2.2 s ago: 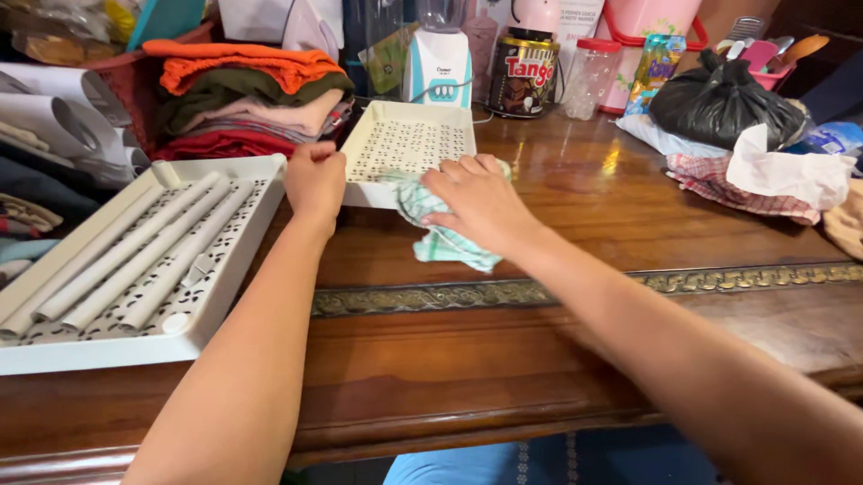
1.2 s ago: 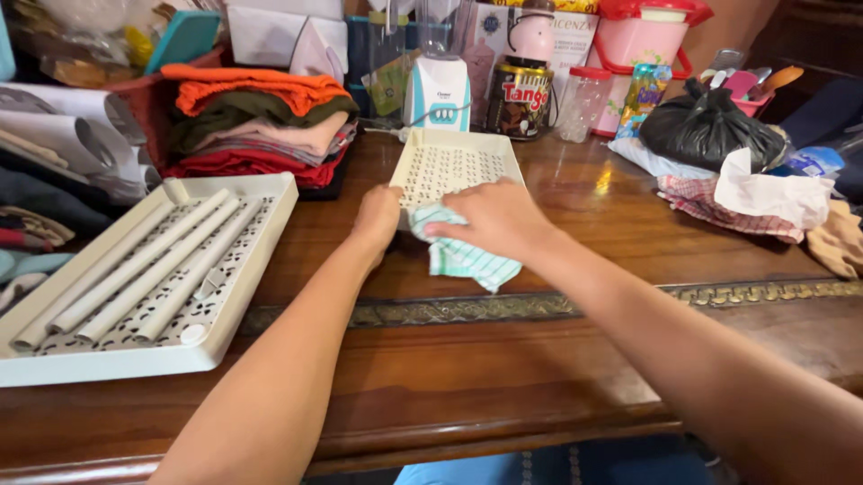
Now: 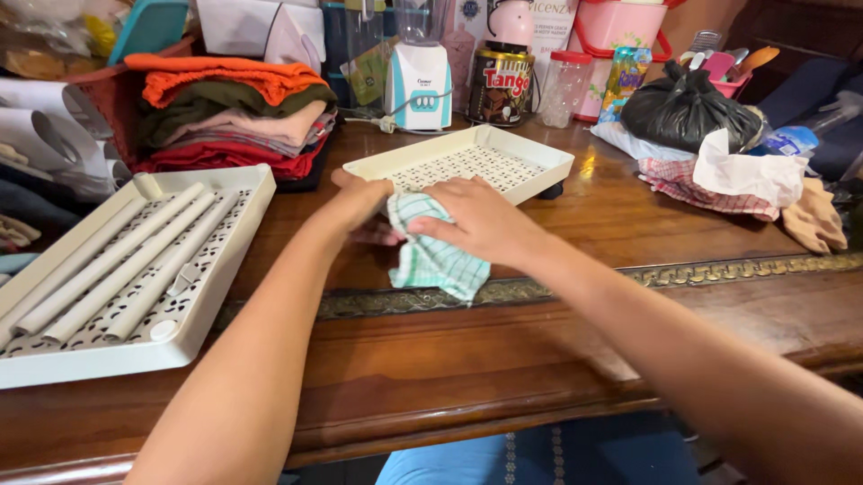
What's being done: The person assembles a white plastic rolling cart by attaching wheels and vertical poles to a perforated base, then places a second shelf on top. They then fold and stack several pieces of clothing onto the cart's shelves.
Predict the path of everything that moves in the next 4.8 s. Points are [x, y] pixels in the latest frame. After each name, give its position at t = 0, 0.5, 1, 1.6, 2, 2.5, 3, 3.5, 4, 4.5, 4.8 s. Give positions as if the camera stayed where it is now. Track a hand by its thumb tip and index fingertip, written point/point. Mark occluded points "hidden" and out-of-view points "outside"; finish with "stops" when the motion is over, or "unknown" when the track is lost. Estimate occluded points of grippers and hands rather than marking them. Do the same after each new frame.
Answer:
white perforated cart base with wheels: [461, 172] [479, 185] [490, 192] [486, 206] stops
green and white checked cloth: [437, 249] [509, 236] [521, 245] [640, 233] [674, 247] stops
white plastic pole: [177, 263] [177, 263] [177, 263] [177, 263] [177, 263] [177, 263] [138, 264] [129, 264] [81, 199] [409, 108] [485, 113]
left hand: [396, 187]/[358, 179] [381, 185]/[340, 154] [378, 186]/[359, 148] [345, 162]/[345, 173] [317, 175]/[302, 158] [184, 290]/[163, 279] [173, 227]/[167, 226] [161, 231]/[131, 237] [83, 220]/[52, 209] [372, 172]/[368, 148] [379, 170]/[381, 152]
right hand: [417, 228]/[424, 200] [480, 226]/[481, 197] [497, 229]/[500, 200] [662, 224]/[680, 177] [464, 240]/[447, 209] [244, 316]/[221, 298] [294, 277]/[272, 265] [282, 273]/[265, 267] [255, 260]/[231, 252] [375, 153]/[371, 155] [442, 129]/[445, 134]

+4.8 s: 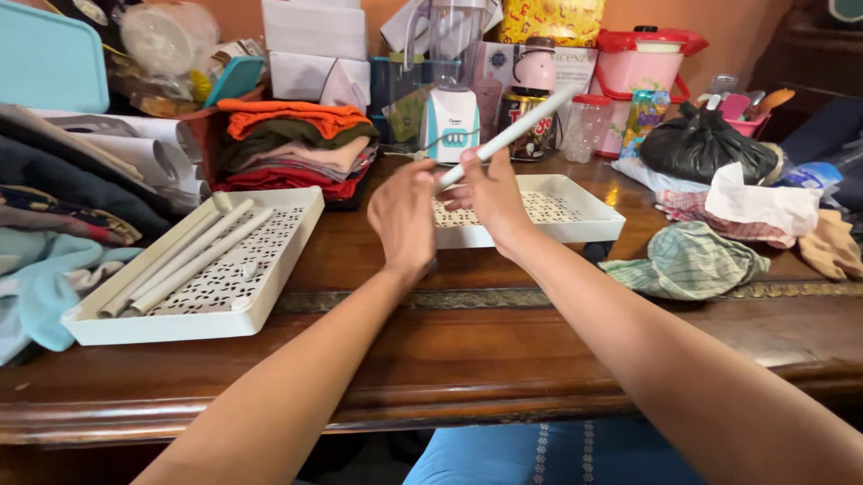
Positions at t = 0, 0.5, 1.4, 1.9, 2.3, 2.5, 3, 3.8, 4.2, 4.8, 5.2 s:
white perforated cart base with wheels: [523, 210] [526, 204] [520, 194] [523, 192] [523, 194] [527, 194] [525, 192] [532, 208] [532, 208] [532, 208] [528, 200]
white plastic pole: [506, 137] [508, 141] [437, 106] [441, 105] [441, 107] [443, 107] [441, 106] [437, 96] stops
white plastic pole: [205, 259] [205, 259] [205, 259] [205, 259] [205, 259] [205, 259] [205, 259] [205, 259] [187, 257] [463, 142] [727, 151]
left hand: [418, 184]/[419, 171] [404, 188]/[420, 191] [398, 179]/[415, 186] [400, 183]/[423, 187] [400, 184]/[423, 191] [402, 182]/[424, 189] [402, 182]/[423, 189] [341, 168]/[323, 157] [214, 258]/[201, 246] [441, 203]/[430, 165] [577, 235]/[575, 195]
right hand: [470, 151]/[472, 156] [485, 144]/[493, 152] [419, 162]/[418, 156] [421, 195]/[428, 180] [431, 191]/[424, 174] [431, 193]/[426, 180] [427, 201]/[424, 186] [409, 194]/[425, 131] [336, 254]/[315, 243] [456, 176]/[449, 169] [706, 158]/[712, 155]

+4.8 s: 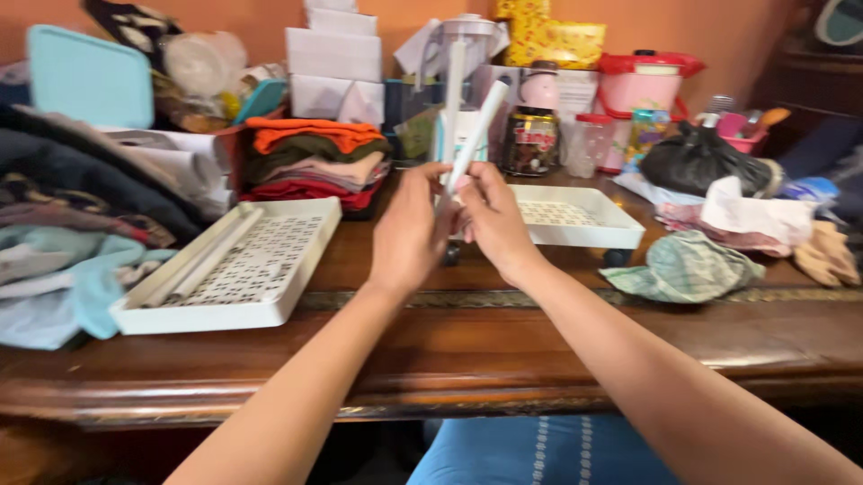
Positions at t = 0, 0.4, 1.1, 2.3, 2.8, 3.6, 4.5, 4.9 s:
white perforated cart base with wheels: [543, 217] [530, 205] [511, 188] [509, 184] [507, 178] [513, 176] [515, 171] [516, 169]
white plastic pole: [469, 151] [714, 159] [679, 144] [609, 122] stops
left hand: [450, 204]/[441, 169] [575, 236]/[572, 200] [586, 230]/[570, 202] [568, 223]/[566, 217] stops
right hand: [463, 180]/[457, 175] [693, 166]/[699, 163] [647, 162]/[659, 163] [583, 166]/[612, 152] [578, 202]/[574, 191] [569, 204]/[576, 199] [571, 193]/[584, 187] [575, 192]/[578, 180]

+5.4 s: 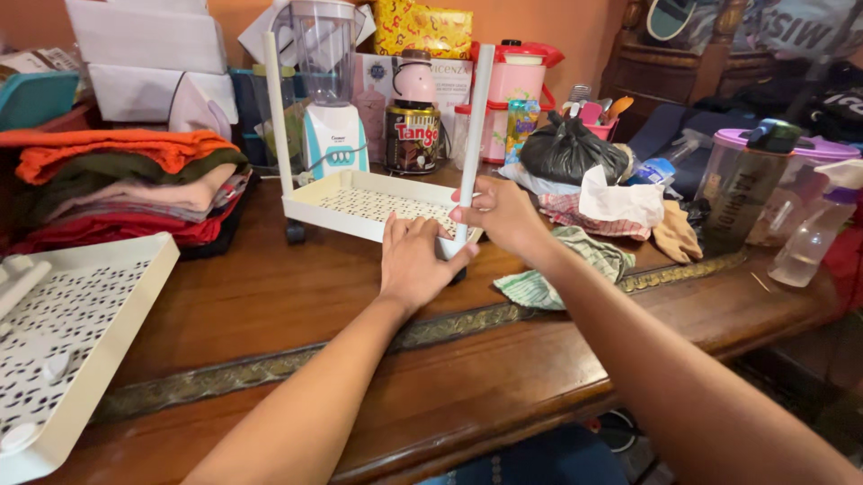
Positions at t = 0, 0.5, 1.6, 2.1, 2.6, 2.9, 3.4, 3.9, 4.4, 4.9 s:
white perforated cart base with wheels: [382, 212] [371, 241] [148, 484] [148, 484] [329, 270] [334, 246] [328, 222] [325, 219] [330, 210] [338, 209]
white plastic pole: [473, 139] [246, 125] stops
white plastic pole: [20, 290] [20, 290] outside [182, 154] [465, 150] [443, 155] [421, 139] [390, 134] stops
left hand: [468, 256]/[442, 244] [385, 274]/[354, 231] outside [245, 253]/[207, 232] [399, 287]/[360, 251] [401, 287]/[373, 252] [401, 272]/[377, 247] [398, 268]/[374, 247] stops
right hand: [455, 218]/[458, 201] [436, 249]/[428, 241] [119, 370]/[104, 366] [234, 229]/[236, 205] [427, 175]/[433, 182] [412, 177]/[417, 178] [394, 174]/[401, 175] [370, 189]/[394, 181] [381, 217]/[373, 195] [373, 218]/[391, 214]

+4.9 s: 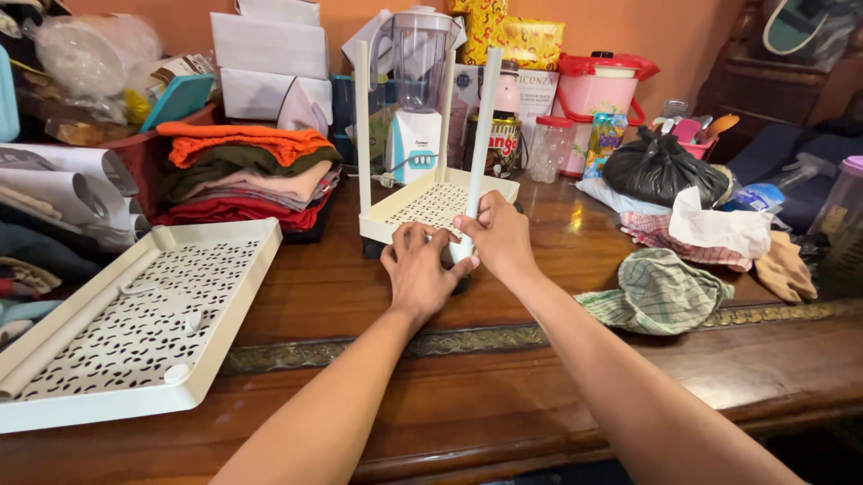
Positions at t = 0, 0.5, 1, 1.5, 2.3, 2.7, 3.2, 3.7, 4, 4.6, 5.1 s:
white perforated cart base with wheels: [438, 207] [438, 209] [438, 210] [443, 211] [440, 221] [440, 221] [440, 221] [460, 219] [451, 219] [431, 231] [433, 226]
white plastic pole: [480, 144] [481, 143] [473, 140] [471, 140] [327, 134] stops
white plastic pole: [81, 319] [81, 319] [81, 319] [81, 319] [41, 324] [98, 248] [481, 179] [605, 201] [592, 214] [622, 192] [612, 158]
left hand: [477, 266]/[454, 246] [476, 266]/[453, 246] [468, 266]/[446, 243] [469, 262]/[447, 240] [82, 314]/[64, 300] [121, 275]/[90, 253] [449, 264]/[436, 234] [516, 268]/[510, 218] [441, 247]/[446, 231] [527, 264]/[511, 242] [545, 265]/[525, 248]
right hand: [458, 220]/[475, 218] [462, 237]/[461, 224] [454, 230]/[452, 217] [453, 231]/[456, 220] [227, 300]/[210, 286] [237, 280]/[229, 274] [457, 208]/[453, 215] [589, 206]/[587, 209] [587, 211]/[582, 223] [609, 197]/[601, 204] [574, 185]/[597, 173]

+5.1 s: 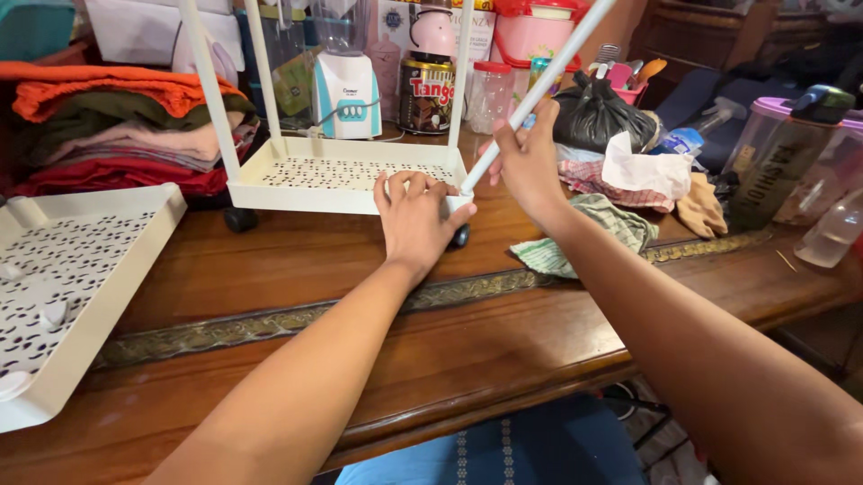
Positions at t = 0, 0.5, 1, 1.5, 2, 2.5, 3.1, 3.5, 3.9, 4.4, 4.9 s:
white perforated cart base with wheels: [351, 176] [351, 171] [349, 175] [349, 175] [350, 176] [349, 173] [347, 173] [348, 171] [344, 171] [345, 174] [325, 200]
white plastic pole: [537, 92] [482, 72] [495, 77] [482, 84] [484, 92] [480, 90] [482, 83] [482, 85] [479, 82] [483, 81] [456, 93]
left hand: [474, 211]/[454, 195] [473, 207]/[452, 194] [473, 208]/[451, 195] [472, 209]/[452, 195] [470, 208]/[451, 195] [469, 208]/[450, 195] [467, 207]/[448, 195] [463, 209]/[446, 193] [463, 207]/[444, 194] [430, 205]/[428, 170] [79, 279]/[69, 273]
right hand: [500, 124]/[523, 110] [464, 124]/[482, 94] [467, 129]/[471, 125] [460, 131]/[464, 123] [456, 146]/[472, 131] [458, 173]/[466, 164] [459, 177]/[457, 171] [453, 181]/[471, 185] [460, 173]/[461, 169] [436, 181]/[474, 133] [190, 263]/[170, 270]

